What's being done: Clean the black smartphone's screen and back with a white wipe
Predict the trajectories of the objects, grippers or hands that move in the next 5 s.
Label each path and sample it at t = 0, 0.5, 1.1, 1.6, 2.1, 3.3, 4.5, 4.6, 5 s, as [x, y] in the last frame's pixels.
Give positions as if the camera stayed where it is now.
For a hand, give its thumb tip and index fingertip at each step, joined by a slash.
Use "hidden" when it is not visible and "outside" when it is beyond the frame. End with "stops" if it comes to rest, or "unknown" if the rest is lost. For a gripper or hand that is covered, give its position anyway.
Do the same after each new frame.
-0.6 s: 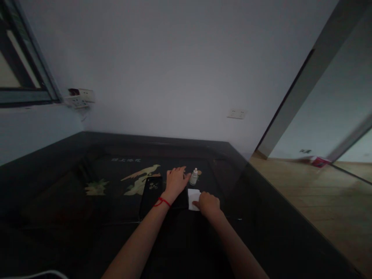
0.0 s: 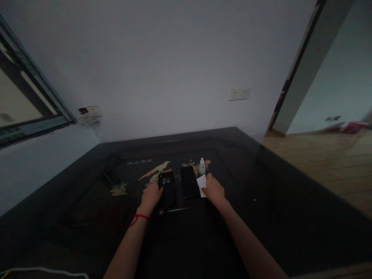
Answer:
black phone case with round camera cutout: [166, 191] [172, 190] [190, 212] [194, 215] [201, 225] [193, 210] stops
white wipe: [202, 185] [213, 172] [203, 194] [205, 199] [210, 190] [208, 193] [206, 196] [206, 193] [207, 192]
left hand: [163, 187]/[159, 184] [167, 184]/[168, 178] [185, 197]/[199, 203] [189, 202]/[200, 208] [197, 207]/[215, 216] [188, 199]/[204, 206] [188, 198]/[197, 200] stops
right hand: [203, 185]/[206, 180] [215, 176]/[210, 171] [211, 202]/[196, 189] [212, 202]/[200, 197] [214, 193]/[206, 187] [214, 194]/[205, 191] stops

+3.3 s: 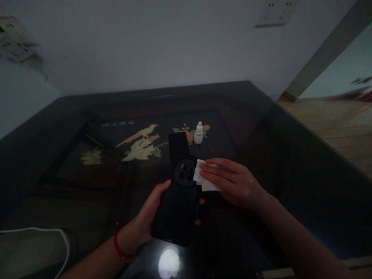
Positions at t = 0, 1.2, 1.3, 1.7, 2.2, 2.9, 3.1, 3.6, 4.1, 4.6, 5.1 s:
black phone case with round camera cutout: [179, 200] [179, 202] [180, 202] [180, 201] [177, 197] [174, 191] [176, 193] [173, 188] [170, 186] stops
white wipe: [205, 176] [201, 180] [202, 175] [202, 174] [198, 189] [190, 208] [194, 195] [189, 205] [189, 200] [185, 217] [188, 198]
left hand: [173, 182]/[196, 191] [172, 185]/[188, 180] [172, 186]/[187, 179] [172, 185]/[187, 178] [170, 180]/[180, 168] [164, 179]/[179, 167] [166, 181]/[177, 166] [163, 178]/[174, 164] [158, 177]/[170, 163] [163, 181]/[157, 160] [159, 177]/[160, 161]
right hand: [215, 180]/[201, 174] [210, 182]/[197, 177] [210, 181]/[196, 176] [211, 178]/[198, 175] [205, 190]/[193, 188] [194, 209]/[186, 206] [199, 200]/[190, 194] [191, 208]/[185, 205] [196, 201]/[185, 198] [187, 215]/[176, 212] [196, 202]/[181, 199]

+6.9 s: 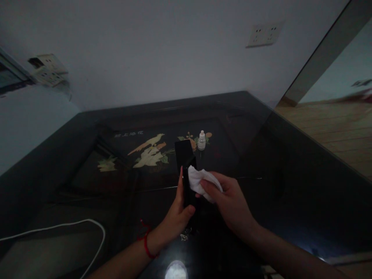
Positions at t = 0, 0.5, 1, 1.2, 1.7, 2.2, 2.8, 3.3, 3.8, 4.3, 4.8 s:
black phone case with round camera cutout: [190, 197] [189, 189] [189, 194] [187, 194] [187, 192] [191, 205] [190, 205] [190, 202] [190, 199] [189, 197] [187, 193]
white wipe: [203, 181] [202, 207] [198, 172] [196, 182] [218, 187] [198, 175] [194, 189] [179, 229] [189, 198] [185, 206] [183, 213]
left hand: [191, 204]/[182, 169] [186, 199]/[177, 170] [186, 197]/[176, 168] [187, 200]/[176, 169] [175, 178]/[195, 179] [183, 180]/[208, 199] [187, 185]/[196, 183] unknown
right hand: [200, 185]/[194, 182] [199, 207]/[191, 203] [199, 177]/[192, 177] [192, 183]/[185, 179] [215, 190]/[205, 181] [203, 176]/[191, 172] [197, 198]/[188, 190] [189, 224]/[179, 217] [192, 209]/[187, 203] [193, 209]/[185, 206] [188, 220]/[183, 219]

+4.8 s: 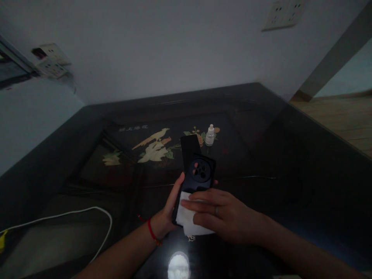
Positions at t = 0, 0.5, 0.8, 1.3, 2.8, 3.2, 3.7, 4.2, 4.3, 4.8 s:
white wipe: [192, 215] [196, 214] [195, 209] [200, 208] [198, 199] [198, 193] [196, 215] [204, 182] [203, 186] [207, 171]
left hand: [186, 174]/[209, 180] [185, 172]/[211, 180] [185, 173]/[210, 182] [186, 173]/[213, 182] [182, 171]/[207, 176] [184, 172]/[211, 179] [180, 170]/[207, 178] [180, 171]/[200, 171] [180, 171]/[203, 174] unknown
right hand: [198, 223]/[192, 220] [208, 219]/[193, 214] [212, 206]/[193, 206] [207, 216]/[198, 210] [208, 208]/[194, 200] [207, 206]/[194, 198] [206, 215]/[196, 208] [213, 193]/[203, 184] [212, 198]/[201, 188] [218, 182]/[207, 171]

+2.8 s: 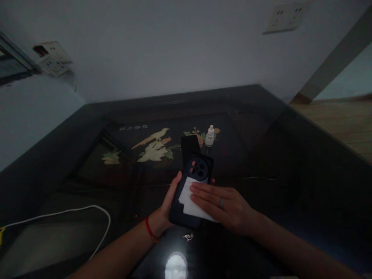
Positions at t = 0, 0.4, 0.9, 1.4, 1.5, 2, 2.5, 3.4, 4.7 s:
black phone case with round camera cutout: [192, 191] [191, 192] [188, 188] [188, 188] [189, 188] hidden hidden [186, 183] [198, 206]
white wipe: [196, 199] [197, 193] [195, 216] [203, 183] [202, 186] [207, 172] [204, 178] [201, 211] [205, 181]
left hand: [182, 171]/[206, 177] [184, 173]/[210, 180] [180, 171]/[206, 179] [179, 171]/[199, 172] [179, 171]/[202, 174] unknown
right hand: [207, 209]/[192, 200] [206, 207]/[193, 199] [205, 215]/[195, 209] [212, 194]/[202, 185] [211, 199]/[200, 189] [217, 183]/[206, 172] [213, 189]/[205, 180] [204, 208]/[195, 207] [212, 189]/[204, 185]

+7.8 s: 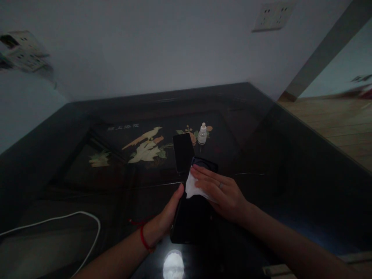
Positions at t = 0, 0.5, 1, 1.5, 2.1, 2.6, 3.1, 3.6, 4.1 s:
black phone case with round camera cutout: [188, 197] [189, 198] [187, 193] [190, 196] [190, 189] [183, 211] [192, 208] stops
white wipe: [196, 184] [202, 169] [195, 185] [200, 173] [217, 160] [194, 174] [210, 168] [206, 168] [210, 168]
right hand: [201, 192]/[193, 187] [212, 179]/[203, 174] [206, 187]/[196, 184] [209, 183]/[199, 179] [224, 165]/[213, 156] [210, 182]/[194, 172] [218, 169]/[206, 165] [215, 174]/[203, 169] [221, 169]/[210, 164]

